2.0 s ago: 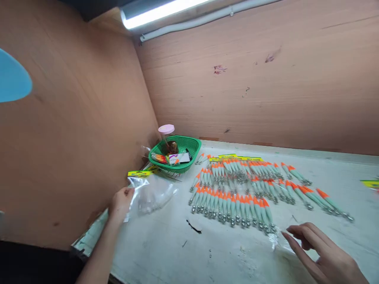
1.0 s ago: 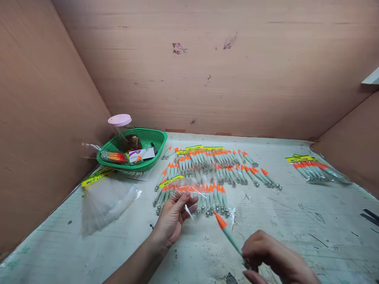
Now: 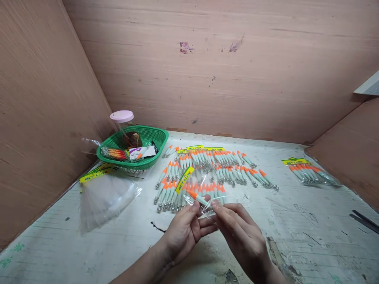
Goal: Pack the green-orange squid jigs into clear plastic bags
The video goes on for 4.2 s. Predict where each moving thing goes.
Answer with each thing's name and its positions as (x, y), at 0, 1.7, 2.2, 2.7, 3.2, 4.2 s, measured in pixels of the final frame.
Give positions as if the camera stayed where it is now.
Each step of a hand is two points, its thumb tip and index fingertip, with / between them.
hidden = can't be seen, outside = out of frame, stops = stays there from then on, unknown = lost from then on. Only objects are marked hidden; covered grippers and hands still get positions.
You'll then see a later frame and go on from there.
clear plastic bag with yellow header: (198, 197) (192, 199) (193, 199) (189, 197) (189, 198) (189, 202)
green-orange squid jig: (200, 200) (187, 204) (189, 203) (182, 201) (182, 200) (185, 207)
green-orange squid jig: hidden hidden (198, 196) (186, 198) (186, 198) (189, 203)
green-orange squid jig: hidden hidden hidden hidden (242, 208) (195, 200)
left hand: (199, 201)/(209, 196) (191, 194)/(197, 192) (194, 197)/(201, 190) (186, 190)/(192, 185) (185, 189)/(191, 186) (192, 197)/(196, 192)

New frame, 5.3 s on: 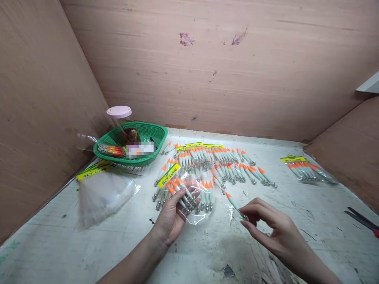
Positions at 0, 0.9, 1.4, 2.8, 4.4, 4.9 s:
clear plastic bag with yellow header: (185, 196) (187, 196) (187, 199) (193, 200) (188, 200) (187, 201)
green-orange squid jig: (178, 199) (180, 200) (181, 202) (186, 208) (180, 206) (179, 206)
green-orange squid jig: (182, 196) (184, 196) (186, 199) (190, 204) (184, 202) (183, 203)
green-orange squid jig: (188, 193) (188, 193) (190, 196) (195, 200) (189, 199) (188, 200)
green-orange squid jig: (236, 207) (245, 245) (199, 196) (201, 199) (194, 198) (193, 198)
green-orange squid jig: hidden hidden hidden hidden (218, 232) (206, 212)
left hand: (186, 190)/(188, 186) (186, 190)/(189, 186) (190, 193)/(192, 191) (201, 200)/(204, 197) (196, 196)/(198, 195) (196, 195)/(194, 194)
right hand: (249, 224)/(246, 223) (269, 266)/(260, 253) (217, 220)/(209, 214) (217, 223)/(211, 216) (237, 260)/(225, 256) (225, 238)/(216, 232)

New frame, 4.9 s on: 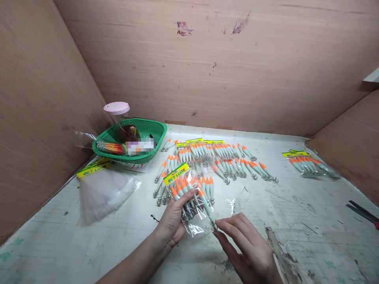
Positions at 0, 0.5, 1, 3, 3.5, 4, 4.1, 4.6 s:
clear plastic bag with yellow header: (187, 197) (191, 198) (192, 199) (307, 164) stops
clear plastic bag with yellow header: hidden hidden hidden (89, 194) (179, 173) (182, 187) (180, 192) (184, 189)
green-orange squid jig: (207, 207) (204, 200) (206, 199) hidden hidden hidden hidden hidden
green-orange squid jig: hidden hidden hidden (213, 191) (225, 196) (204, 218) (202, 217) (191, 200)
left hand: (196, 191)/(194, 190) (200, 194)/(201, 192) (201, 196)/(200, 193) (73, 198)/(67, 203) (175, 183)/(169, 175) (190, 192)/(183, 187) (191, 194)/(184, 188) (184, 192)/(194, 184)
right hand: (225, 232)/(216, 227) (224, 226)/(219, 228) (221, 226)/(215, 223) (219, 189)/(220, 190) (229, 210)/(230, 211) (214, 241)/(207, 240) (214, 242)/(206, 240) (213, 223)/(204, 220)

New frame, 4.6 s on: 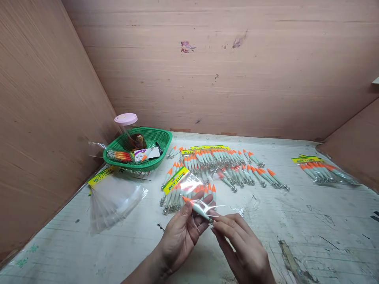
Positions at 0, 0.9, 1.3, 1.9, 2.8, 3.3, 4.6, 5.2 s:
clear plastic bag with yellow header: (191, 197) (177, 203) (180, 206) (184, 199) (178, 202) (177, 198) (177, 199) (172, 197)
green-orange squid jig: (198, 209) (173, 203) (174, 203) (178, 204) (170, 201) (170, 200) (170, 203) (164, 200)
green-orange squid jig: (214, 199) (214, 198) (233, 224) (182, 201) (175, 198) (175, 196) (175, 198) (168, 196)
green-orange squid jig: hidden hidden hidden hidden (232, 222) (191, 207) (186, 198) (171, 192)
left hand: (191, 201)/(200, 192) (175, 189)/(181, 183) (176, 190)/(184, 185) (186, 197)/(193, 194) (176, 190)/(182, 185) (177, 190)/(182, 184) (181, 193)/(186, 186) (174, 190)/(178, 184)
right hand: (221, 234)/(211, 231) (219, 213)/(217, 213) (250, 244)/(249, 236) (201, 225)/(190, 221) (245, 245)/(242, 238) (211, 225)/(201, 224) (207, 214)/(200, 214) (215, 207)/(210, 202)

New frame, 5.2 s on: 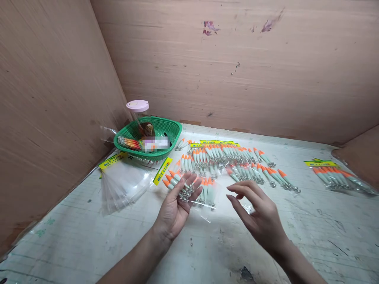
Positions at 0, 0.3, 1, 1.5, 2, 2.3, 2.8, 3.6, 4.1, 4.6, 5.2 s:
clear plastic bag with yellow header: (183, 188) (182, 187) (188, 192) (190, 192) (181, 189) (182, 191) (187, 192) (189, 192) (194, 195) (204, 201) (206, 207)
green-orange squid jig: (175, 190) (174, 189) (179, 193) (183, 195) (174, 192) (174, 193) (180, 195) (182, 197) (187, 199) (198, 207) (200, 214)
green-orange squid jig: (178, 186) (177, 185) (183, 189) (187, 191) (177, 187) (178, 188) (185, 191) (187, 193) (192, 195) (203, 204) (205, 210)
green-orange squid jig: (182, 182) (181, 181) (187, 185) (191, 187) (180, 182) (181, 184) (189, 188) (191, 189) (197, 192) (208, 201) (210, 208)
green-orange squid jig: hidden (211, 192) (221, 219) (197, 185) (184, 179) (185, 180) (193, 185) (195, 186) (201, 190) (213, 199) (215, 205)
green-orange squid jig: hidden hidden hidden hidden (211, 194) (233, 202) (206, 190) (209, 192) (210, 195) (222, 205) (224, 210)
left hand: (185, 181)/(189, 175) (184, 180)/(187, 174) (190, 183)/(194, 179) (197, 189)/(199, 183) (185, 182)/(186, 177) (187, 183)/(188, 178) (194, 188)/(193, 182) (197, 190)/(201, 186) (205, 194)/(207, 191) (215, 203)/(218, 202) (210, 199)/(210, 197)
right hand: (228, 202)/(223, 197) (219, 209)/(215, 208) (244, 236)/(236, 231) (217, 205)/(208, 199) (218, 207)/(216, 203) (244, 221)/(242, 216) (224, 211)/(215, 206) (232, 219)/(218, 213) (232, 214)/(224, 216) (243, 227)/(231, 221) (239, 231)/(239, 229)

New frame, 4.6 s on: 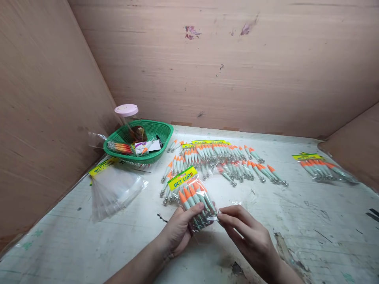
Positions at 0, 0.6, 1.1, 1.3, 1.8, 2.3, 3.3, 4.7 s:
clear plastic bag with yellow header: (193, 200) (196, 207) (194, 208) (194, 209) (205, 217) (213, 205) stops
green-orange squid jig: (188, 207) (190, 213) (189, 214) (189, 216) (199, 224) hidden hidden hidden
green-orange squid jig: (192, 204) (195, 210) (194, 212) (194, 213) (204, 223) hidden hidden hidden
green-orange squid jig: (197, 200) (200, 207) (199, 208) (199, 210) (209, 219) hidden hidden hidden
green-orange squid jig: (202, 198) (204, 204) (203, 205) (204, 207) (213, 215) hidden hidden hidden
green-orange squid jig: (209, 203) (212, 208) (211, 208) (210, 210) (220, 217) (224, 212) hidden hidden
left hand: (203, 202)/(207, 201) (198, 198)/(200, 197) (200, 200)/(200, 199) (199, 200)/(198, 197) (215, 212)/(214, 209) (222, 220)/(206, 186) (222, 230)/(233, 214) (224, 228)/(228, 224)
right hand: (229, 223)/(217, 219) (227, 227)/(226, 225) (225, 230)/(225, 229) (230, 232)/(220, 232) (239, 251)/(230, 248) (250, 239)/(248, 242) (239, 232)/(233, 238) (241, 237)/(232, 232)

